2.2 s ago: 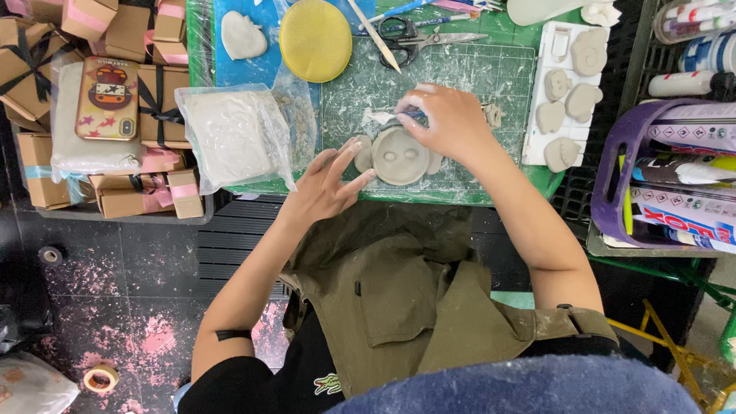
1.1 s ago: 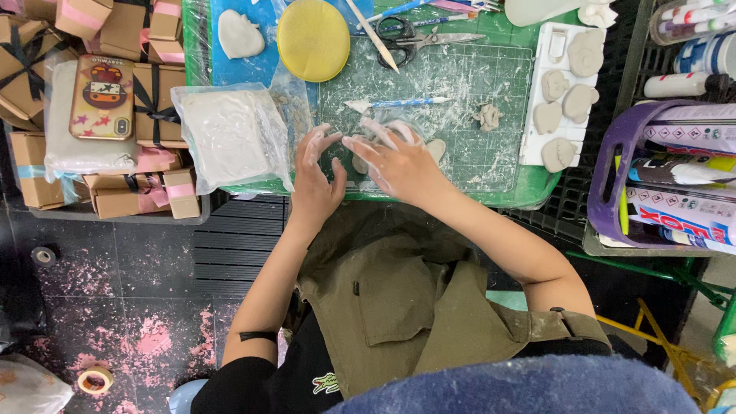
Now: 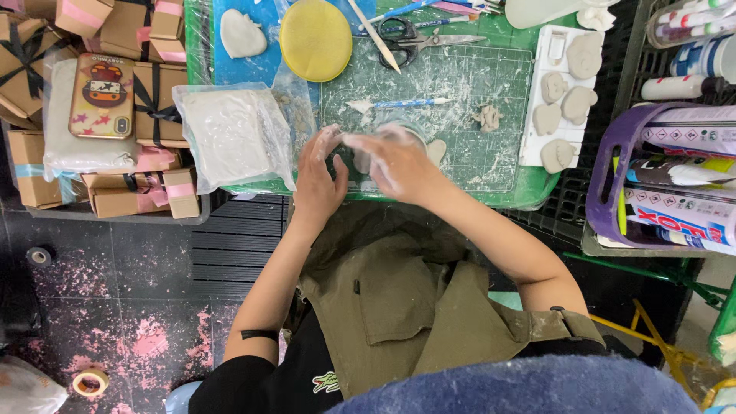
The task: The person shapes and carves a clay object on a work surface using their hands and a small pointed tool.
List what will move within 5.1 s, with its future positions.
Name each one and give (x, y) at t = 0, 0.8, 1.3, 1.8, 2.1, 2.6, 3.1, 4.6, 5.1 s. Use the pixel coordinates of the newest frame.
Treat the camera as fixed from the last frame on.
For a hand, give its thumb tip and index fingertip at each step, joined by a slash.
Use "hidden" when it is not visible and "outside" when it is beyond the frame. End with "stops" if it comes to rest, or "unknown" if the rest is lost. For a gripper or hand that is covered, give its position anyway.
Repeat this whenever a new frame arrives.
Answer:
blue and white sculpting tool: (397, 103) (397, 103) (397, 103) (397, 103) (397, 103) (397, 103) (397, 103) (399, 82) (356, 72)
left hand: (338, 156)/(325, 131) (338, 152)/(325, 118) (401, 130)/(402, 109) (443, 130)/(447, 90) (471, 117)/(490, 77) (436, 123)/(451, 101) (349, 163)/(347, 134) (350, 149)/(358, 129) (346, 148)/(354, 126)
right hand: (375, 159)/(351, 138) (367, 146)/(349, 119) (466, 138)/(461, 124) (495, 138)/(497, 135) (523, 128)/(525, 114) (486, 134)/(500, 114) (472, 125)/(485, 101) (402, 99)/(395, 109) (372, 107)/(374, 105)

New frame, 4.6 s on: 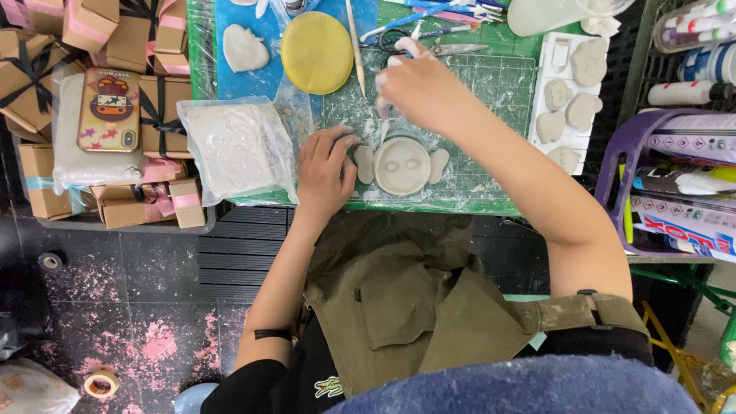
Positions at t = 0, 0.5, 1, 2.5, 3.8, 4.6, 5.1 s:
blue and white sculpting tool: (394, 92) (351, 84) (355, 87) (387, 99) (382, 132) (419, 110) (452, 109)
left hand: (346, 160)/(353, 141) (342, 159)/(349, 138) (344, 161)/(352, 139) (328, 169)/(337, 148) (339, 174)/(350, 164) (339, 174)/(351, 167) (338, 171)/(342, 161)
right hand: (398, 109)/(391, 119) (367, 119)/(369, 117) (375, 119)/(373, 120) (371, 126)/(372, 132) (385, 133)/(378, 132) (409, 121)/(405, 116) (436, 118)/(437, 110)

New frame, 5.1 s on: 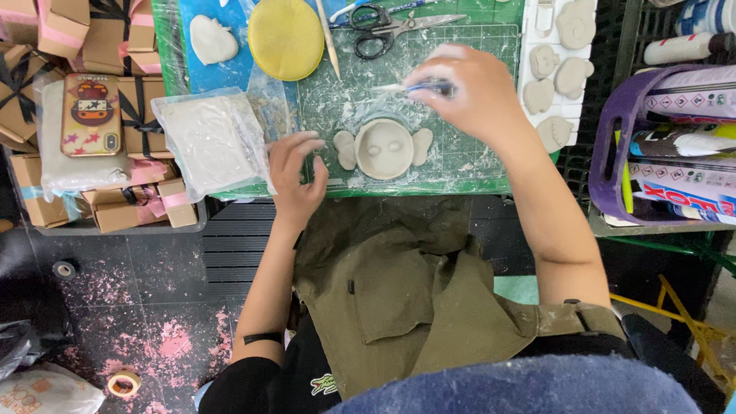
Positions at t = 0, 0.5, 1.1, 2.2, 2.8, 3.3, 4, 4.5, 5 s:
blue and white sculpting tool: (428, 86) (490, 143) (479, 151) (364, 225) (345, 227) (335, 219) (329, 221) (375, 221) (380, 218)
left hand: (318, 160)/(320, 150) (329, 169)/(322, 173) (331, 172)/(326, 167) (307, 170)/(307, 167) (311, 172)/(309, 166) (310, 171)/(311, 166) stops
right hand: (412, 97)/(413, 89) (471, 141)/(477, 131) (463, 153)/(467, 141) (350, 209)/(357, 207) (343, 212)/(344, 212) (340, 205)/(337, 205) (331, 204)/(331, 201) (366, 214)/(365, 208) (377, 216)/(371, 207)

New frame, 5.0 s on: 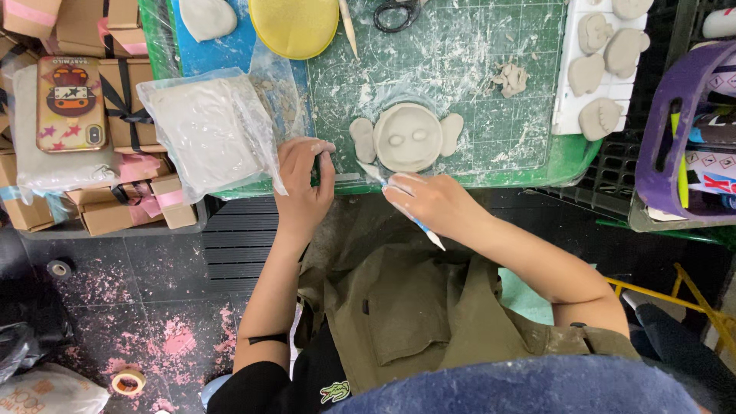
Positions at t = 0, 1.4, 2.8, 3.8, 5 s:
blue and white sculpting tool: (401, 206) (338, 169) (345, 175) (358, 199) (383, 207)
left hand: (325, 154)/(329, 150) (338, 182)/(336, 171) (352, 182)/(346, 186) (353, 179)/(363, 174) (315, 167)/(318, 155)
right hand: (397, 204)/(391, 194) (429, 180)/(423, 176) (477, 152)/(461, 142) (396, 212)/(365, 206) (376, 211)/(375, 209)

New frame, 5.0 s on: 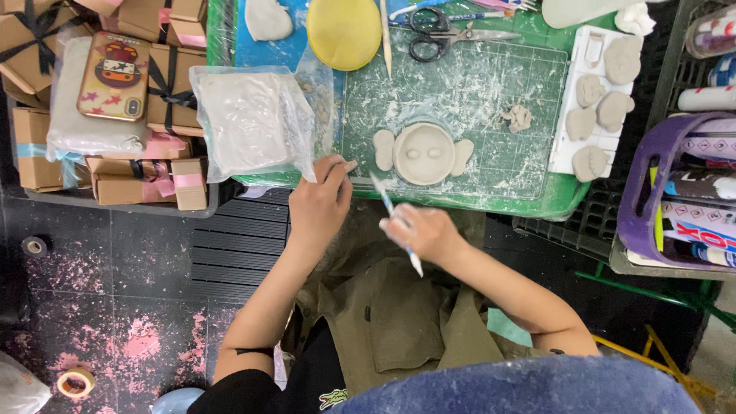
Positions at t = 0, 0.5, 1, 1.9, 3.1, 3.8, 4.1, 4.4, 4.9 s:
blue and white sculpting tool: (397, 223) (417, 212) (439, 205) (372, 79) (350, 88) (396, 74) (418, 81) (499, 94) (537, 147)
left hand: (345, 177)/(351, 165) (345, 176)/(348, 167) (345, 176)/(352, 167) (348, 176)/(352, 165) (348, 176)/(351, 166) (348, 175)/(352, 166) (359, 171)/(361, 150) (374, 157)/(377, 122) (361, 168)/(364, 140)
right hand: (389, 226)/(389, 224) (406, 211)/(415, 204) (417, 210)/(418, 200) (369, 91)/(371, 96) (347, 98)/(357, 105) (386, 83)/(388, 90) (403, 96)/(405, 98) (483, 96)/(478, 97) (526, 143)/(523, 145)

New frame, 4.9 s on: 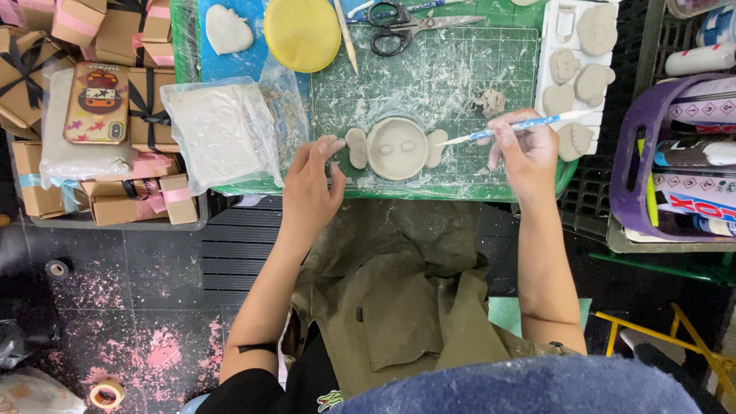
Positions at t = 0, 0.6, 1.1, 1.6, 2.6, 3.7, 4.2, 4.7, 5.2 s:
blue and white sculpting tool: (512, 127) (521, 152) (522, 163) (564, 171) (492, 154) (473, 150) (470, 143) (494, 130) (479, 147)
left hand: (333, 166)/(330, 137) (347, 149)/(350, 108) (341, 166)/(333, 131) (342, 154)/(333, 131) (341, 142)/(353, 121) (342, 133)/(344, 122) (339, 134)/(343, 125) stops
right hand: (500, 124)/(498, 127) (512, 149)/(508, 150) (505, 155)/(509, 157) (560, 154)/(563, 156) (478, 150)/(481, 137) (463, 145)/(456, 128) (460, 140)/(451, 126) (476, 118)/(464, 110) (467, 137)/(455, 128)

